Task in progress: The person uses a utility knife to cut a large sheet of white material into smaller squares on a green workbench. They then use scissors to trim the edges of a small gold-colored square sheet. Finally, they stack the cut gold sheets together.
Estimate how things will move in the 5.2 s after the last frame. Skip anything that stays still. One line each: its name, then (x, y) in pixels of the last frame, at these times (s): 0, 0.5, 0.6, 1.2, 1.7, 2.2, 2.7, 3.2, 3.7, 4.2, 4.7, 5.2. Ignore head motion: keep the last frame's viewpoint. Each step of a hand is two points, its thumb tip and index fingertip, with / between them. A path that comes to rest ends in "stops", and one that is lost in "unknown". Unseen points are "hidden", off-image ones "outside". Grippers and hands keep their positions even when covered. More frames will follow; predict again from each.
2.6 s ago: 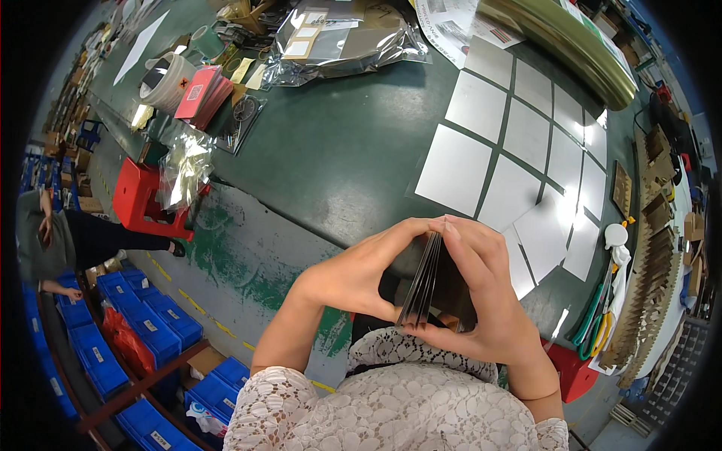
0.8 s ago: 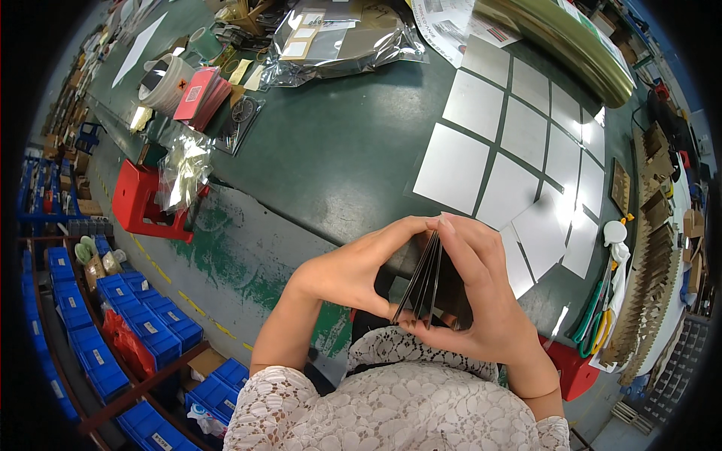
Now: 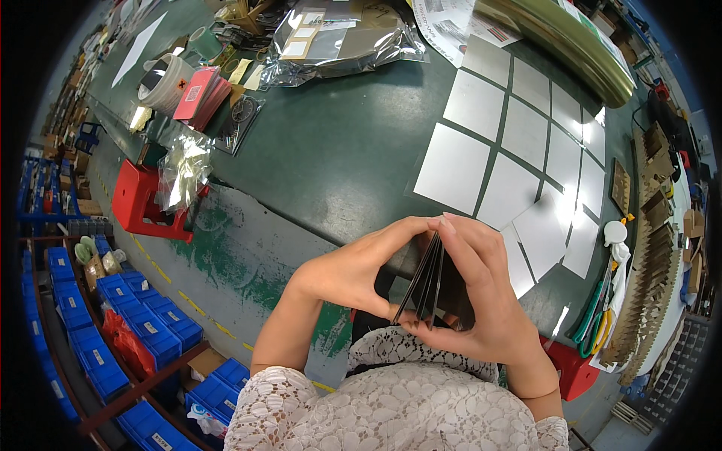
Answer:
right hand: (420, 319)/(435, 224) (418, 320)/(431, 223) (418, 321)/(430, 225) (384, 345)/(415, 212) (434, 330)/(463, 217) (437, 329)/(469, 219) (440, 324)/(467, 222) (444, 325)/(470, 225) (445, 325)/(471, 226) (445, 328)/(473, 227) (427, 329)/(453, 227) (433, 327)/(460, 230)

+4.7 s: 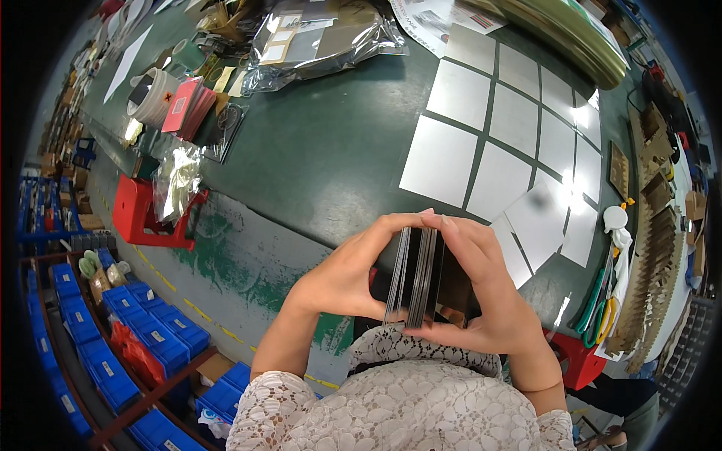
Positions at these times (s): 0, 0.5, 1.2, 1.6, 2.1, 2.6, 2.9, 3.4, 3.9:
right hand: (417, 326)/(434, 222) (423, 324)/(441, 225) (425, 325)/(446, 224) (418, 322)/(436, 222) (421, 319)/(437, 221) (426, 319)/(439, 222) (430, 320)/(443, 225) (407, 336)/(449, 208) (403, 325)/(450, 207)

